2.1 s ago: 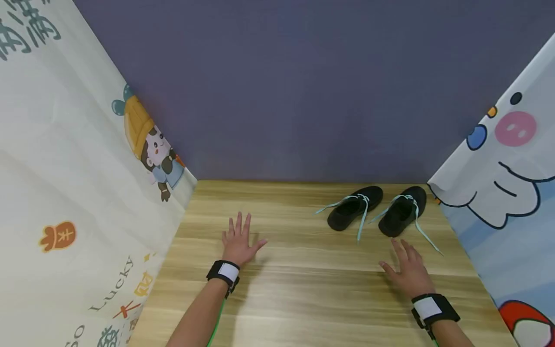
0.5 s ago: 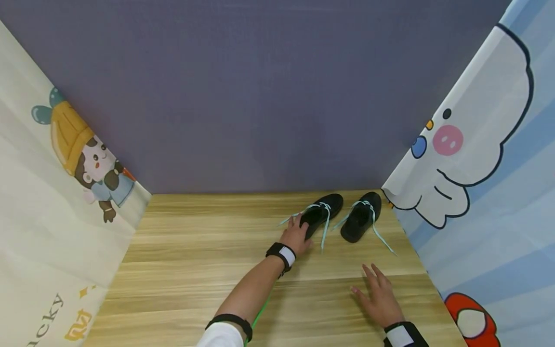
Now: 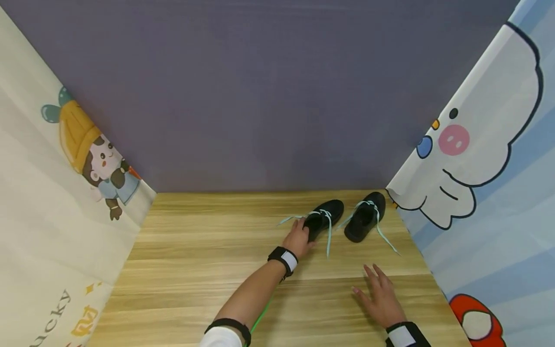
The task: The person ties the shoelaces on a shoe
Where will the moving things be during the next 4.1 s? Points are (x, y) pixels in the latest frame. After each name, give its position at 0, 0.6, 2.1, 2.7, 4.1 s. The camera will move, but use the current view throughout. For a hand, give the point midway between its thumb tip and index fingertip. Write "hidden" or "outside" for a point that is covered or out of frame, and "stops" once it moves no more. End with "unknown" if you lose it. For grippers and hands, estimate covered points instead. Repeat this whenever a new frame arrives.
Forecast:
black shoe with mint laces: (322, 220) (316, 237) (277, 278) (277, 282) (276, 283)
left hand: (314, 239) (304, 258) (288, 306) (270, 274) (242, 268)
right hand: (364, 280) (352, 278) (295, 270) (296, 271) (316, 270)

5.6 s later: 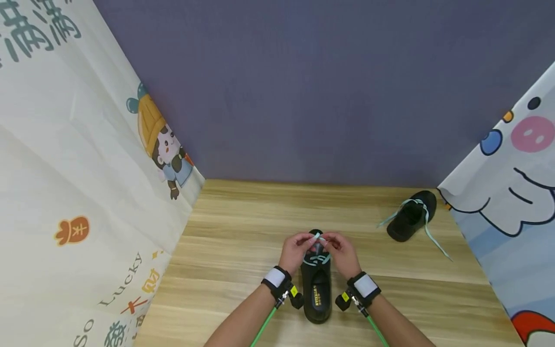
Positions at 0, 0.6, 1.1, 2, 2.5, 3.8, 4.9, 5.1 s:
left hand: (319, 240) (319, 238) (319, 239) (317, 242) (317, 241) (278, 269) (314, 259) (314, 265)
right hand: (325, 240) (323, 237) (319, 244) (322, 249) (318, 253) (380, 268) (327, 261) (326, 266)

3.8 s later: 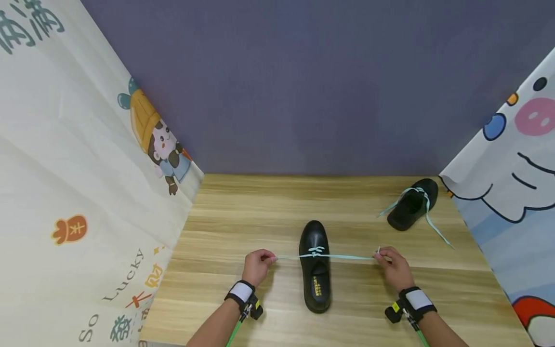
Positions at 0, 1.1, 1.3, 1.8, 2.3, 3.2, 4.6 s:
left hand: (278, 261) (313, 251) (314, 257) (311, 260) (309, 262) (312, 242) (319, 242)
right hand: (380, 259) (327, 253) (326, 258) (331, 262) (337, 265) (332, 247) (326, 241)

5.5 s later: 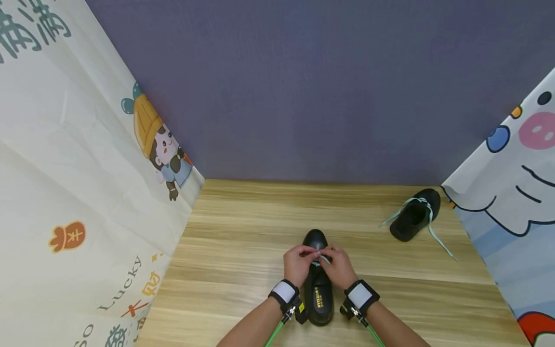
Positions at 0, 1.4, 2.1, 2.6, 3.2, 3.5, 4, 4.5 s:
left hand: (321, 254) (319, 259) (317, 257) (305, 263) (308, 265) stops
right hand: (321, 258) (318, 266) (321, 267) (333, 272) (334, 271) (331, 269) (326, 266) (334, 266)

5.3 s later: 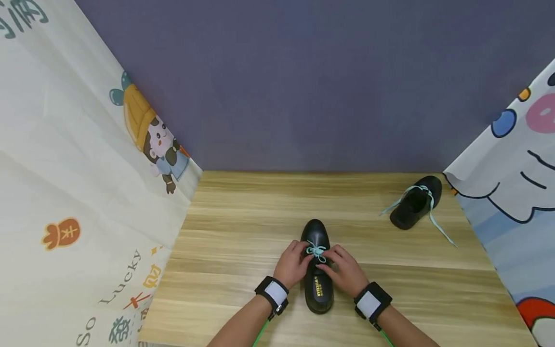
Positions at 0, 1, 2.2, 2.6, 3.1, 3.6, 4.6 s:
left hand: (314, 253) (299, 262) (316, 248) (315, 253) (310, 253) (308, 248) (314, 259)
right hand: (324, 264) (334, 262) (324, 263) (326, 262) (334, 262) (336, 259) (324, 263)

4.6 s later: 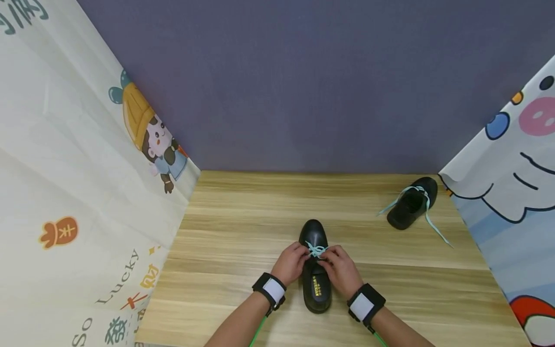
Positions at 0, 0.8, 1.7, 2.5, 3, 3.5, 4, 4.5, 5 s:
black shoe with mint laces: (316, 265) (315, 264) (315, 265) (313, 261) (290, 238) (261, 216) (241, 204) (229, 201) (229, 201)
left hand: (312, 258) (311, 259) (317, 256) (335, 270) (304, 246) (272, 224) (250, 211) (239, 207) (240, 209)
right hand: (323, 262) (325, 260) (338, 253) (347, 256) (350, 262) (352, 265) (355, 265) (359, 269) (360, 265)

